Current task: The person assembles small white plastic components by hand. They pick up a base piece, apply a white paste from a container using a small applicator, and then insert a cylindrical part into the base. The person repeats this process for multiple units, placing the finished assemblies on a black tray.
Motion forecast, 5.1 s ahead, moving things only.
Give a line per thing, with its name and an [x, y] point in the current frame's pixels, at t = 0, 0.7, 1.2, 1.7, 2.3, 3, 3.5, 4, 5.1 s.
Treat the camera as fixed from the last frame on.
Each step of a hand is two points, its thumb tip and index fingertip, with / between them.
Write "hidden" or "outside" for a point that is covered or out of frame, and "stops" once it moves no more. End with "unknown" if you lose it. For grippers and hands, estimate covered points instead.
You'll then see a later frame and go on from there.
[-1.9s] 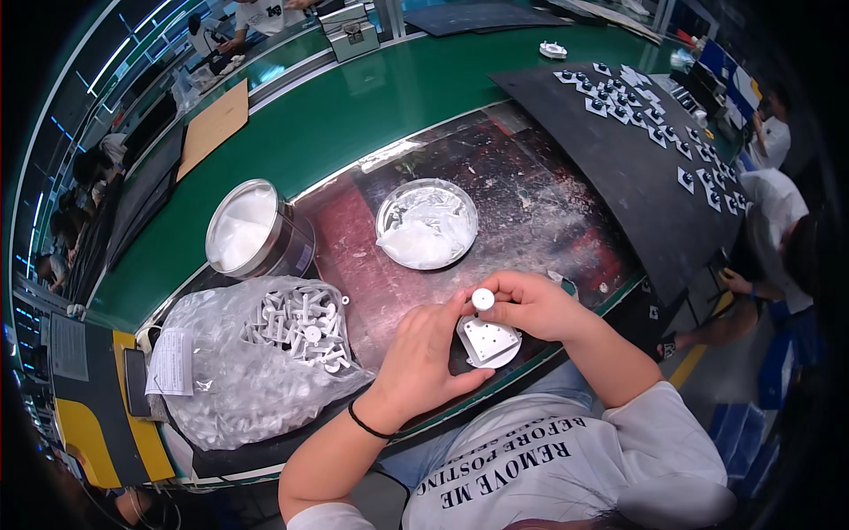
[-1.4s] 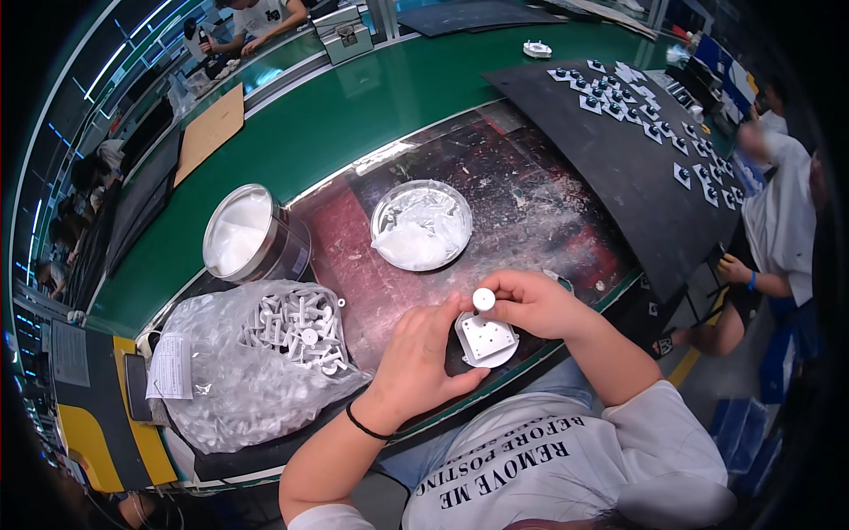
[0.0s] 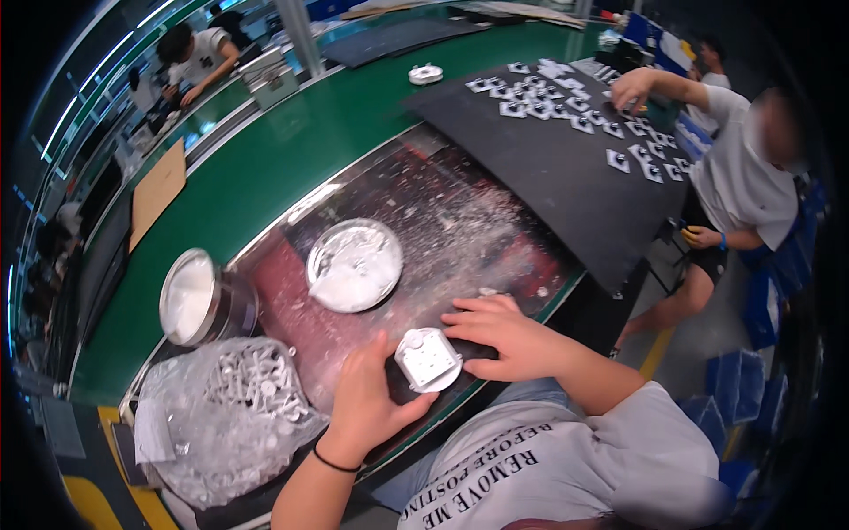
white round base with square plate: [428, 360] [412, 356] [349, 324] [288, 166] [255, 177] [239, 201] stops
white disc-headed pin: [414, 339] [393, 337] [309, 301] [280, 145] [245, 161] [231, 185] [231, 185] [231, 185] hidden
white round base with center hole: [424, 74] [424, 74] [424, 74] [424, 74] [424, 74] [318, 116] [358, 120] [476, 343] [423, 366]
left hand: [424, 395]/[380, 324] [425, 390]/[364, 330] [419, 378]/[325, 331] [418, 376]/[387, 329] [418, 376]/[395, 328] [425, 382]/[419, 342] [405, 384]/[402, 344] [411, 396]/[405, 351] [267, 361]/[261, 350]
right hand: [471, 369]/[447, 330] [458, 346]/[433, 322] [432, 276]/[414, 267] [366, 145]/[367, 143] [322, 154]/[322, 155] [342, 140]/[344, 119] [346, 175]/[356, 145] [435, 381]/[431, 340] [467, 382]/[458, 342]

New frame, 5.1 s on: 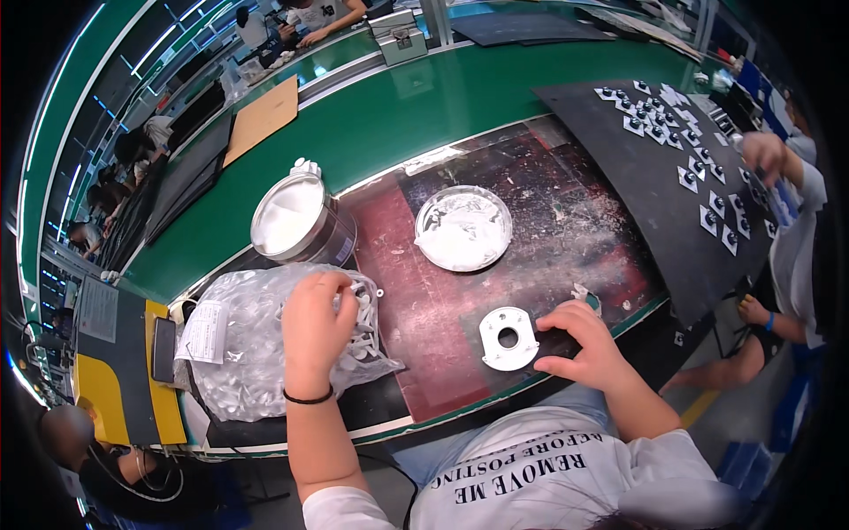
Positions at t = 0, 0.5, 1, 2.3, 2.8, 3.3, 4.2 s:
right hand: [537, 367]/[541, 327] [537, 362]/[537, 330] [537, 356]/[536, 330] [537, 356]/[536, 334] [537, 357]/[534, 336] [537, 356]/[533, 336] [560, 368]/[557, 351]

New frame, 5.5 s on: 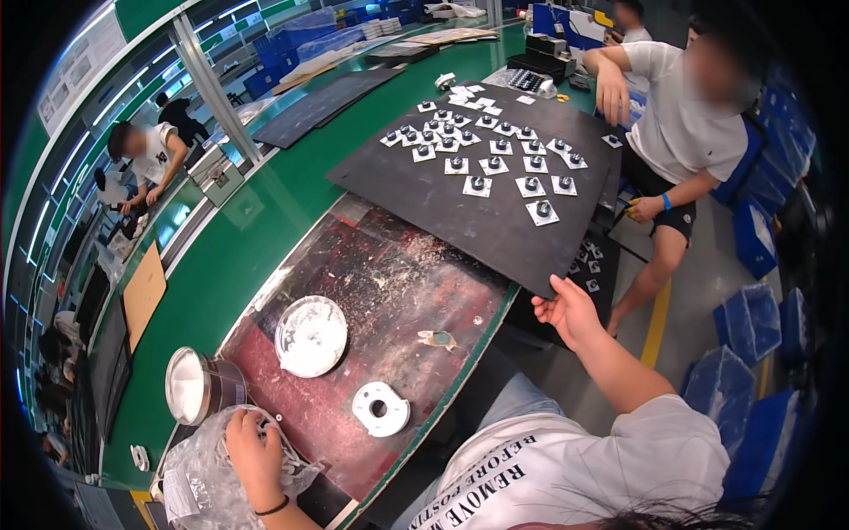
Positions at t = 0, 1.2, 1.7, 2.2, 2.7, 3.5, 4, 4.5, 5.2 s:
white square plate with black cylinder: [543, 211] [543, 211] [543, 211] [543, 211] [543, 211] [543, 211] [543, 211] [533, 213] [359, 401]
right hand: [555, 273]/[544, 286] [553, 283]/[534, 294] [526, 341]/[510, 342] [545, 377]/[528, 366] [540, 233]/[563, 215] [545, 227]/[561, 208] [546, 226]/[557, 201] [542, 225]/[553, 203] [402, 404]/[383, 365]

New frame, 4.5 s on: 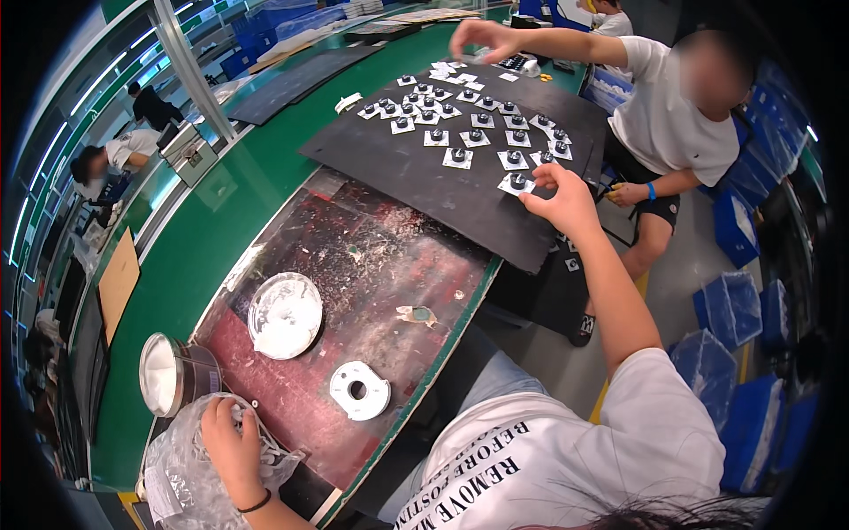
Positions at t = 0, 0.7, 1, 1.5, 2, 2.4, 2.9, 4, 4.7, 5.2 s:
white square plate with black cylinder: [516, 184] [346, 379] [335, 404] [338, 400] [352, 394] [357, 390] [360, 388] [353, 392] stops
left hand: [246, 416]/[231, 404] [319, 414]/[301, 404] [326, 425]/[309, 419] [326, 418]/[313, 415] [348, 408]/[339, 405] [383, 418]/[330, 365] [384, 418]/[329, 361] [326, 417]/[292, 392] [229, 411]/[226, 407] [212, 407]/[207, 399]
right hand: [524, 199]/[536, 177] [382, 385]/[360, 344] [375, 411]/[348, 372] [362, 416]/[328, 370] [375, 399]/[342, 376] [386, 397]/[362, 370] [389, 397]/[367, 371] [397, 372]/[370, 324] [400, 342]/[391, 329] [264, 261]/[261, 251]

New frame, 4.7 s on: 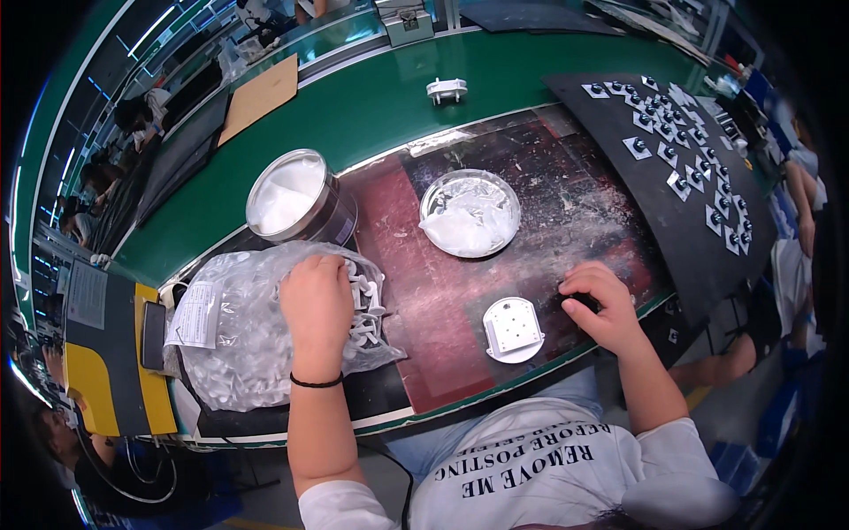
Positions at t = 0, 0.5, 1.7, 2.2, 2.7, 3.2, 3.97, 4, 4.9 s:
white disc-headed pin: hidden hidden [401, 269] [411, 293] [512, 197] [518, 216] [516, 226] [516, 226] hidden
left hand: [341, 268]/[339, 263] [334, 255]/[333, 244] [387, 275]/[381, 249] [411, 312]/[411, 319] [430, 303]/[419, 273] [427, 302]/[422, 264] unknown
right hand: [565, 306]/[566, 290] [474, 150]/[473, 140] [580, 206]/[583, 192] [423, 314]/[409, 307] [524, 211]/[516, 199] [529, 222]/[524, 215] [527, 228]/[525, 222] [527, 229]/[525, 222] unknown

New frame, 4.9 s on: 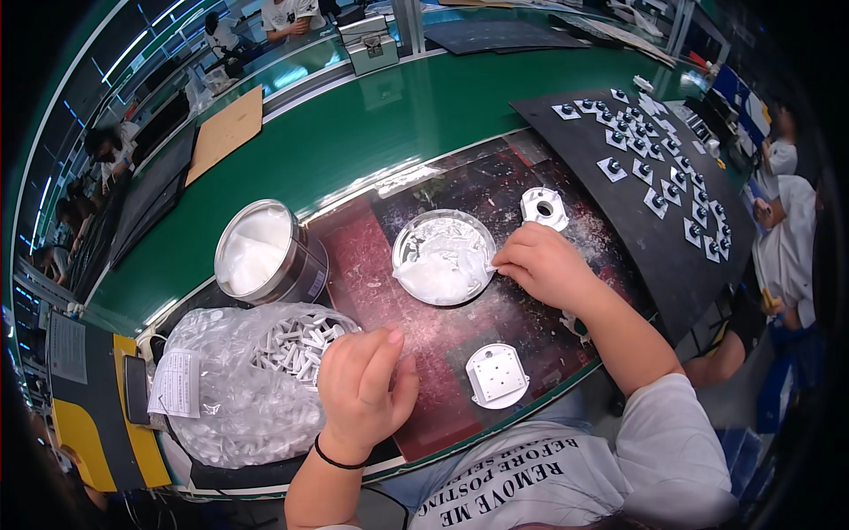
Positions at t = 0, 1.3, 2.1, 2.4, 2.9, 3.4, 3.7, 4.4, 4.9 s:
white disc-headed pin: hidden [481, 221] [482, 214] [483, 211] [486, 209] [495, 281] [534, 316] [491, 335] [491, 345]
left hand: [402, 359]/[398, 330] [367, 348]/[350, 313] [366, 346]/[371, 331] [364, 346]/[371, 334] [362, 346]/[369, 337] [427, 382]/[418, 335] [486, 405]/[462, 327] [490, 408]/[476, 329] [491, 408]/[464, 325]

